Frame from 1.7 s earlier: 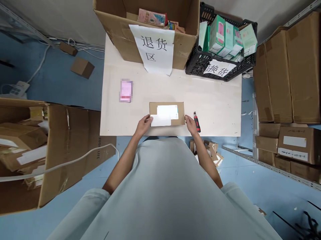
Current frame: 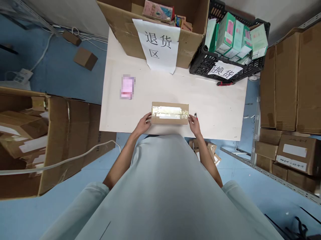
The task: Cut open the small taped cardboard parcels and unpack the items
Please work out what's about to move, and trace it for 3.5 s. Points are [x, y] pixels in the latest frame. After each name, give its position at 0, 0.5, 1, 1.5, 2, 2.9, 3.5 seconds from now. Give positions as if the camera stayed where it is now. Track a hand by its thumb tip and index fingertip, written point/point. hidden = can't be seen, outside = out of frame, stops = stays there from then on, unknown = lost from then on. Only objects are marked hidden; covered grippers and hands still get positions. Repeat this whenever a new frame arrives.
small taped cardboard parcel: [170, 113] [171, 113] [171, 112] [177, 112] [181, 112] [158, 109] [170, 111]
left hand: [151, 124]/[153, 112] [155, 123]/[155, 115] [157, 115]/[154, 112] [166, 118]/[164, 114] [176, 122]/[172, 117] [138, 115]/[136, 113] [157, 117]/[155, 117]
right hand: [188, 118]/[187, 114] [183, 124]/[183, 118] [184, 116]/[183, 116] [192, 119]/[192, 117] unknown

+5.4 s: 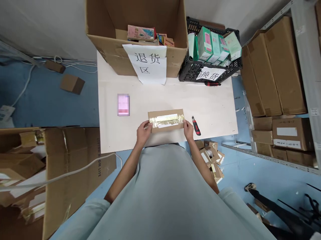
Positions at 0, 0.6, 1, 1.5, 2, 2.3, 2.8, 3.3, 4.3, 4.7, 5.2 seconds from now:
small taped cardboard parcel: [166, 121] [167, 122] [165, 121] [175, 118] [174, 117] [171, 118] [167, 121] [168, 121] [162, 123] stops
red and black utility knife: [196, 126] [196, 126] [199, 122] [222, 106] stops
red and black utility knife: [213, 84] [213, 84] [213, 84] [213, 84] [212, 83] [209, 91] [194, 116] [188, 114] [156, 125] stops
left hand: [152, 124]/[150, 121] [154, 125]/[151, 122] [158, 121]/[150, 115] [183, 112]/[177, 108] [178, 111]/[171, 108] [174, 112]/[167, 109] [164, 112]/[160, 108] [151, 123]/[148, 119] [148, 127]/[150, 122] stops
right hand: [185, 120]/[181, 120] [183, 126]/[181, 124] [192, 127]/[194, 123] [216, 112]/[217, 109] [205, 87]/[205, 84] [203, 96]/[202, 92] [196, 123]/[195, 119] [185, 120]/[186, 122] [160, 127]/[163, 126] stops

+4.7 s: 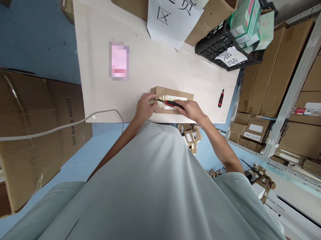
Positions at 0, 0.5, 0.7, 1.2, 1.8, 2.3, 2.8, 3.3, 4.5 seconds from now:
small taped cardboard parcel: [173, 101] [173, 100] [173, 100] [172, 100] [180, 105] [179, 105] [179, 105] [178, 105] [186, 104]
red and black utility knife: [172, 103] [171, 104] [171, 104] [192, 105] [205, 110] [210, 111] [207, 111] [198, 111] [201, 108]
left hand: [155, 103]/[158, 97] [155, 102]/[158, 96] [155, 103]/[157, 95] [155, 102]/[156, 95] [169, 102]/[166, 99] [170, 100]/[166, 100] [170, 100]/[165, 100] [169, 99]/[162, 99] [180, 97]/[177, 92]
right hand: [174, 106]/[173, 103] [174, 106]/[174, 103] [173, 106]/[173, 102] [192, 106]/[190, 104] [204, 112]/[201, 110] [209, 113]/[206, 113] [206, 113]/[201, 110] [195, 112]/[191, 110] [196, 112]/[196, 105]

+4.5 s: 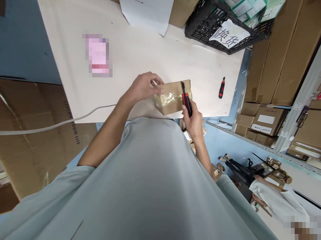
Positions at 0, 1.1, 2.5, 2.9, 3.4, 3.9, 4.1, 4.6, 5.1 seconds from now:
small taped cardboard parcel: [173, 97] [173, 97] [173, 95] [174, 96] [159, 102] [158, 100] [172, 98] [178, 99] [176, 98]
red and black utility knife: [187, 101] [163, 114] [194, 102] [193, 109] [190, 96] [185, 98] [197, 100] [183, 101] [174, 100]
left hand: [165, 90]/[161, 85] [165, 92]/[161, 86] [191, 98]/[190, 95] [189, 98]/[189, 97] [160, 108]/[158, 99] [159, 109]/[142, 93] [163, 103]/[149, 87] [162, 101]/[160, 95] [163, 101]/[161, 94]
right hand: [182, 106]/[185, 98] [166, 125]/[164, 111] [190, 111]/[194, 92] [195, 124]/[194, 107] [189, 99]/[187, 102] [184, 96]/[183, 101] [195, 100]/[193, 105] [186, 103]/[183, 101] [176, 102]/[177, 100]

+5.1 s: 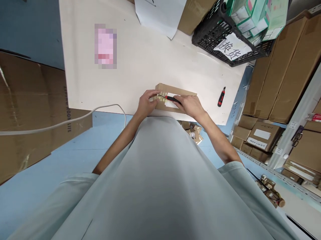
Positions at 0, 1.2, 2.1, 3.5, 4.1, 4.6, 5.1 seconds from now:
small taped cardboard parcel: [175, 99] [175, 100] [170, 98] [171, 94] stops
red and black utility knife: [172, 99] [199, 108] [195, 106] [172, 105] [160, 104] [160, 114] [157, 107]
left hand: [160, 99]/[160, 92] [160, 99]/[157, 92] [156, 96]/[151, 91] [160, 86]/[161, 80] stops
right hand: [173, 102]/[175, 101] [200, 110]/[200, 110] [194, 107]/[189, 105] [170, 110]/[173, 99] [159, 110]/[165, 97] [161, 122]/[164, 108] [160, 117]/[161, 103]

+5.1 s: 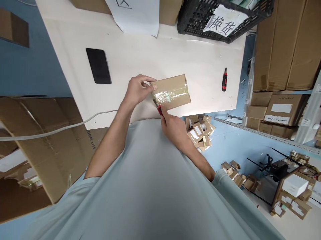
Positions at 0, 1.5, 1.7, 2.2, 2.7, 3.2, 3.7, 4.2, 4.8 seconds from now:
red and black utility knife: [160, 109] [202, 98] [195, 95] [192, 91] [190, 93] [190, 91] [194, 100] [198, 91] [196, 92]
left hand: [157, 88]/[155, 82] [187, 90]/[184, 89] [186, 91]/[183, 90] [185, 91]/[185, 91] [185, 93]/[186, 90] [185, 92]/[187, 90] [184, 92]/[185, 92] [182, 97]/[183, 93] [170, 100]/[150, 84]
right hand: [164, 118]/[162, 104] [199, 104]/[200, 90] [194, 100]/[194, 88] [191, 102]/[193, 85] [191, 104]/[193, 85] [189, 103]/[192, 85] [197, 115]/[195, 100] [197, 96]/[199, 88] [195, 97]/[196, 90]

